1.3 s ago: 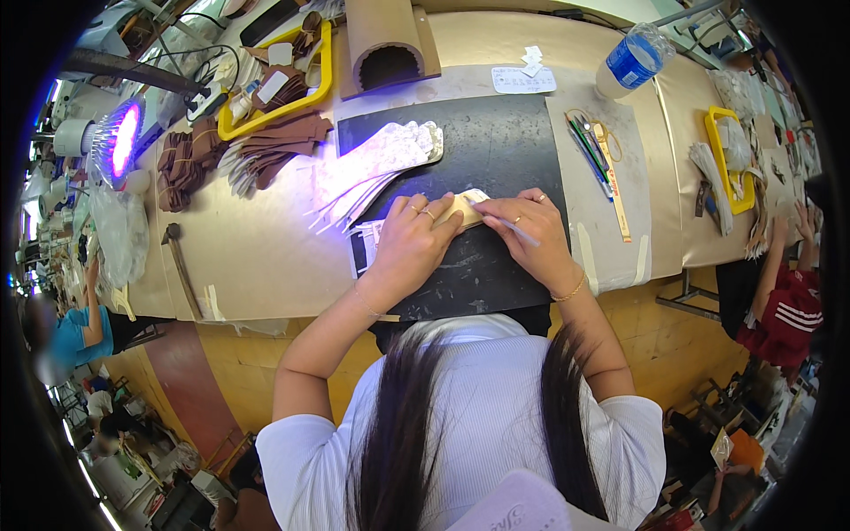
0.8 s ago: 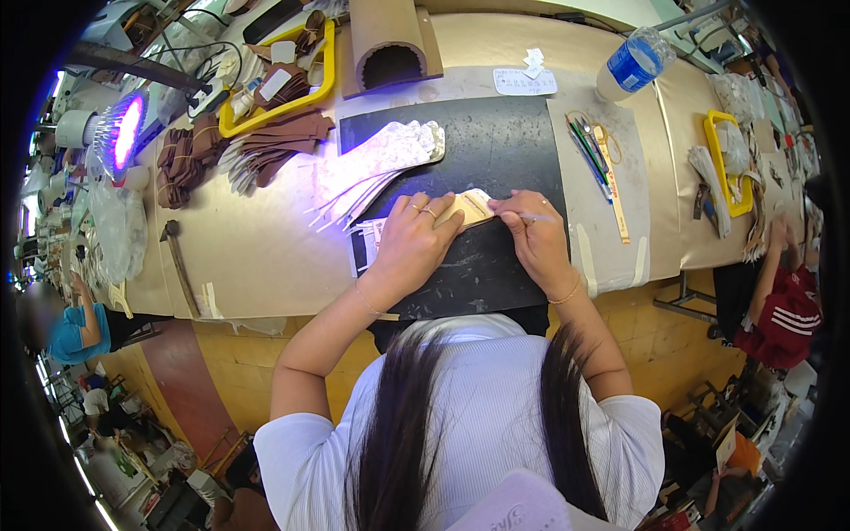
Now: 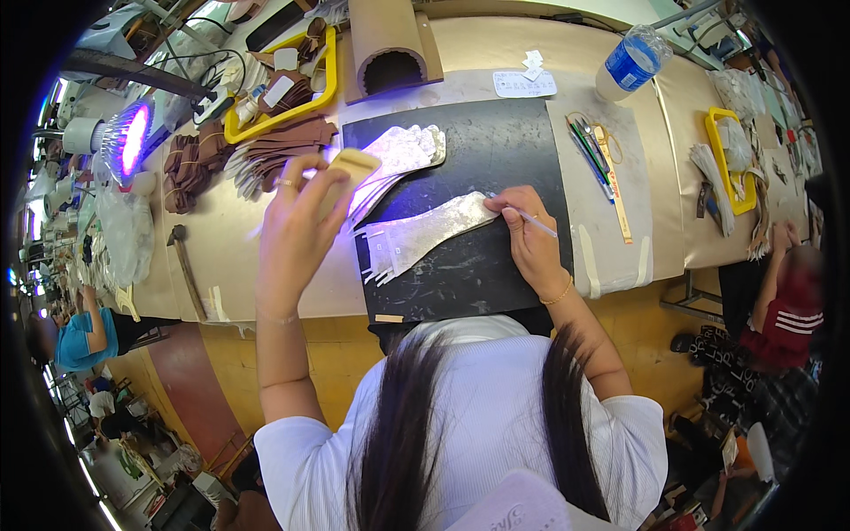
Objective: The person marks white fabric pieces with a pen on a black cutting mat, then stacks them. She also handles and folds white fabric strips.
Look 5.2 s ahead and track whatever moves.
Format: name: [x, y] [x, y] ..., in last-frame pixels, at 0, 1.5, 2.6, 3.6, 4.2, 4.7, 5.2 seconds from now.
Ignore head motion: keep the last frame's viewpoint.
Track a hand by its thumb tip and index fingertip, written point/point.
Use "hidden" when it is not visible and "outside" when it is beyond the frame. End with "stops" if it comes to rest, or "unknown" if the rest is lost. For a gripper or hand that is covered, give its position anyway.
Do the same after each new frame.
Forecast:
tan card template: [339, 175] [460, 212] [442, 211] [446, 208] [459, 206] [466, 214] [467, 220]
thin silver marking pen: [523, 215] [507, 220] [483, 205] hidden hidden [523, 202] [543, 201]
white fabric piece: [428, 231] [472, 201] hidden hidden hidden [480, 199] [471, 203]
left hand: [352, 201]/[344, 183] [454, 239]/[461, 214] [445, 225]/[447, 211] [449, 220]/[452, 208] [453, 225]/[456, 212] [466, 229]/[466, 214] [466, 239]/[467, 230]
right hand: [499, 207]/[497, 201] [488, 217]/[486, 210] [466, 209]/[464, 200] [465, 207]/[467, 199] [481, 209]/[482, 205] [502, 200]/[499, 199] [523, 192]/[508, 186]

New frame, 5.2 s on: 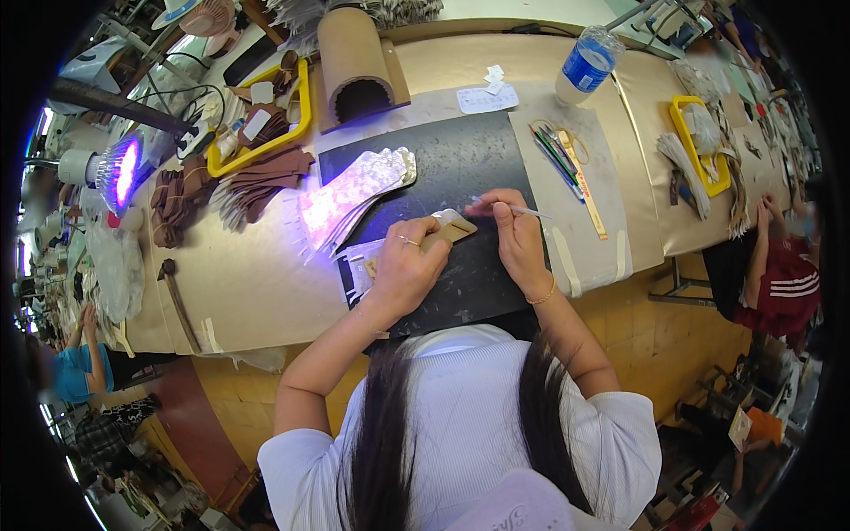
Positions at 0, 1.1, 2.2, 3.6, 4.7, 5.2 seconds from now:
tan card template: [442, 235] [366, 162] [428, 236] [431, 242] [282, 193] [369, 167]
thin silver marking pen: [513, 208] [491, 218] [499, 219] [489, 225] [429, 230] [421, 265]
white fabric piece: hidden [401, 249] [441, 221] [434, 226] hidden hidden
white fabric piece: hidden hidden hidden hidden [386, 253] [393, 274]
left hand: [444, 253]/[444, 244] [361, 188]/[357, 159] [426, 254]/[424, 240] [431, 257]/[428, 247] [288, 215]/[275, 197] [369, 189]/[358, 172]
right hand: [493, 202]/[479, 198] [469, 214]/[459, 215] [477, 213]/[466, 213] [464, 220]/[463, 217] [415, 238]/[408, 224] [410, 270]/[406, 261]

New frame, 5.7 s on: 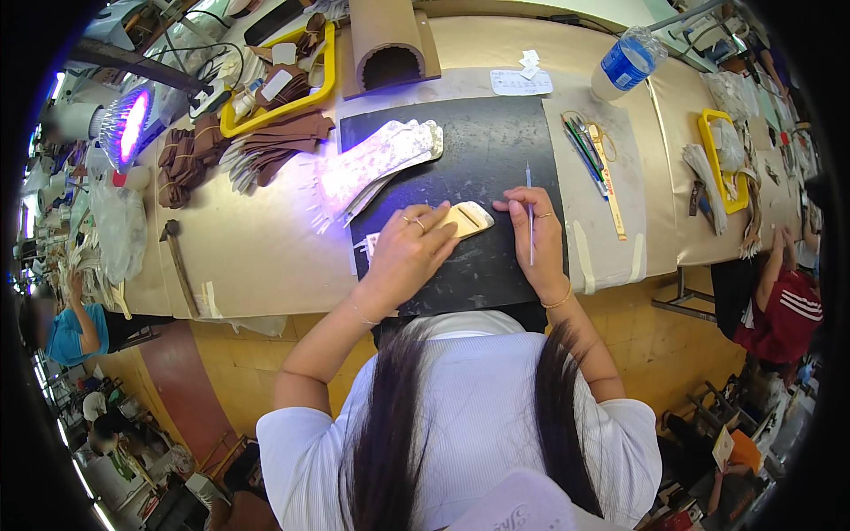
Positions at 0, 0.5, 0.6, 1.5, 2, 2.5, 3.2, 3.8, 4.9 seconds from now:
tan card template: [454, 222] [461, 220] [462, 221] [465, 221] [464, 223] [452, 252] [398, 138] [451, 227] [454, 224]
thin silver marking pen: [530, 212] [526, 215] [527, 216] [509, 230] [527, 222] [505, 226] [524, 224] [523, 215] [509, 223]
left hand: [453, 239]/[450, 225] [461, 243]/[460, 226] [462, 243]/[460, 226] [464, 241]/[461, 226] [467, 240]/[464, 228] [441, 275]/[440, 258] [395, 153]/[388, 132] [451, 246]/[450, 229] [454, 243]/[454, 228]
right hand: [510, 203]/[509, 196] [509, 204]/[506, 200] [510, 204]/[506, 200] [486, 226]/[491, 224] [503, 210]/[494, 207] [477, 217]/[475, 209] [499, 210]/[494, 205] [497, 203]/[491, 200] [481, 218]/[486, 220]

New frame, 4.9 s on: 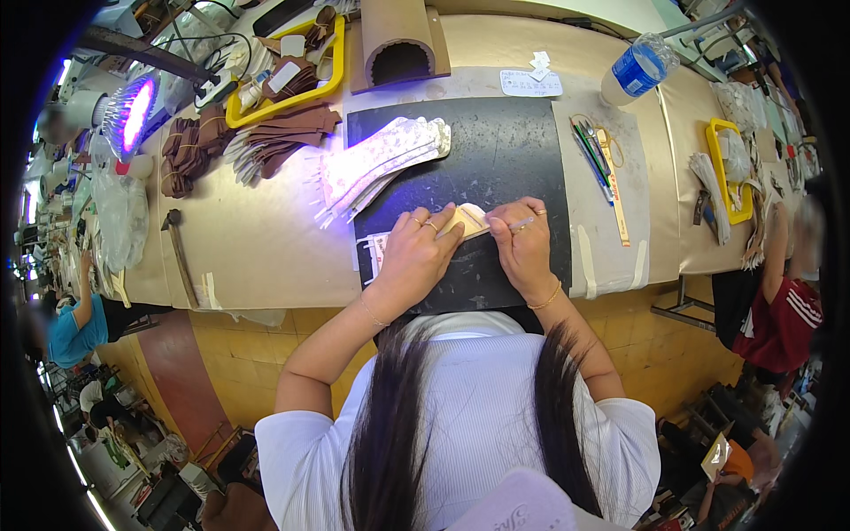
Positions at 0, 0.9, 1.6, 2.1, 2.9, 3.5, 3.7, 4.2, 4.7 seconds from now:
tan card template: [458, 223] [457, 228] [285, 216] [393, 128] [459, 225] [459, 224] [461, 225] [465, 223] [467, 240]
thin silver marking pen: [514, 224] [526, 211] [511, 220] [522, 215] [529, 212] [530, 212] [521, 217] [503, 232] [523, 219]
left hand: [458, 242]/[458, 228] [457, 247]/[452, 238] [304, 235]/[293, 214] [392, 149]/[390, 132] [461, 247]/[463, 232] [459, 246]/[465, 228] [458, 246]/[465, 229] [456, 249]/[465, 227] [465, 260]/[466, 248]
right hand: [486, 219]/[491, 221] [499, 203]/[494, 199] [486, 209]/[487, 201] [496, 204]/[494, 198] [507, 198]/[496, 195] [504, 200]/[495, 198] [493, 207]/[489, 211] [479, 225]/[489, 227] [501, 211]/[488, 211]

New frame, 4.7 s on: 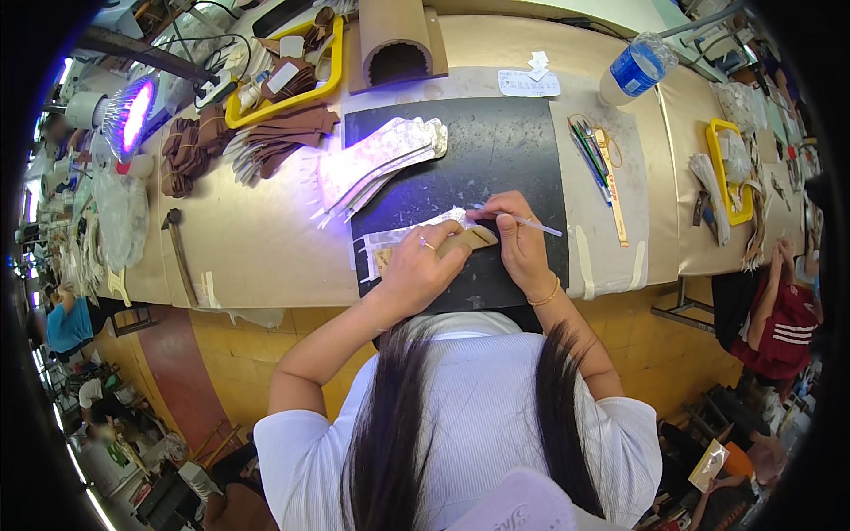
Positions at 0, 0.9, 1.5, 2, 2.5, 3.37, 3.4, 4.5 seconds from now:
tan card template: [464, 240] [388, 152] [450, 228] [452, 228] [450, 226] [401, 167] [395, 152] [467, 249]
thin silver marking pen: [519, 219] [523, 211] [523, 209] [522, 210] [485, 230] [541, 230] [542, 230] [605, 166]
stack of white fabric pieces: [377, 157] [377, 157] [377, 157] [377, 157] [377, 157] [377, 157] [377, 157] [411, 144]
left hand: [462, 260]/[463, 249] [391, 183]/[387, 164] [444, 247]/[446, 232] [447, 247]/[446, 231] [440, 252]/[447, 231] [411, 198]/[409, 182] [401, 184]/[398, 167] [406, 167]/[385, 115]
right hand: [497, 211]/[484, 211] [502, 202]/[488, 203] [500, 202]/[489, 202] [500, 202]/[489, 203] [463, 229]/[469, 224] [517, 219]/[507, 218] [517, 218]/[507, 218] [611, 182]/[611, 165]

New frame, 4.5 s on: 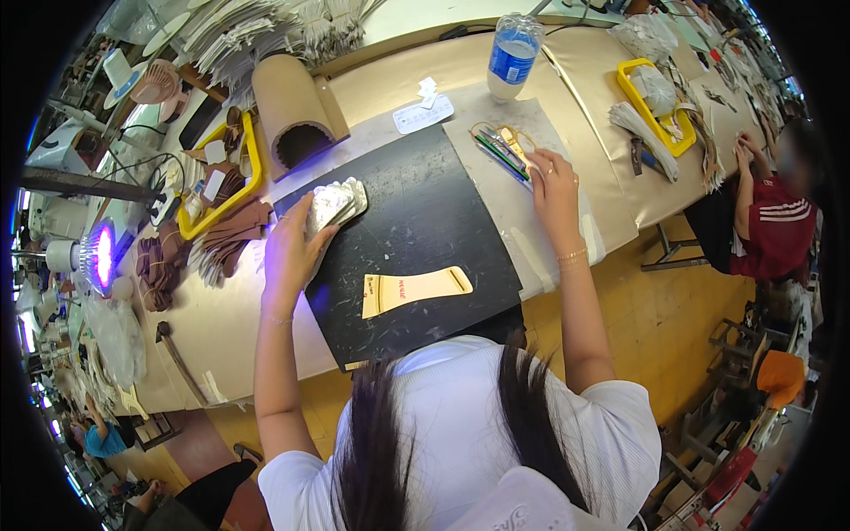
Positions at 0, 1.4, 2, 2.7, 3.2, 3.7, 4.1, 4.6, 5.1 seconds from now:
stack of white fabric pieces: [324, 216] [321, 221] [305, 244] [367, 263] [328, 210] [282, 139] [201, 8] [217, 15] hidden
rubber band: [521, 138] [493, 135] hidden hidden [317, 193] hidden hidden hidden hidden
left hand: [339, 233]/[307, 193] [326, 246]/[299, 214] [314, 299]/[314, 218] [358, 276]/[354, 213] [317, 206]/[314, 175] [289, 211]/[301, 191] [358, 217]/[356, 213] [358, 218]/[356, 218] [344, 223]/[342, 225]
right hand: [535, 172]/[528, 156] [491, 153]/[513, 130] [439, 226]/[427, 142] [406, 350]/[388, 331] [381, 256]/[371, 181] [290, 144]/[288, 132] [207, 3]/[211, 8] [230, 6]/outside [410, 148]/[390, 143]

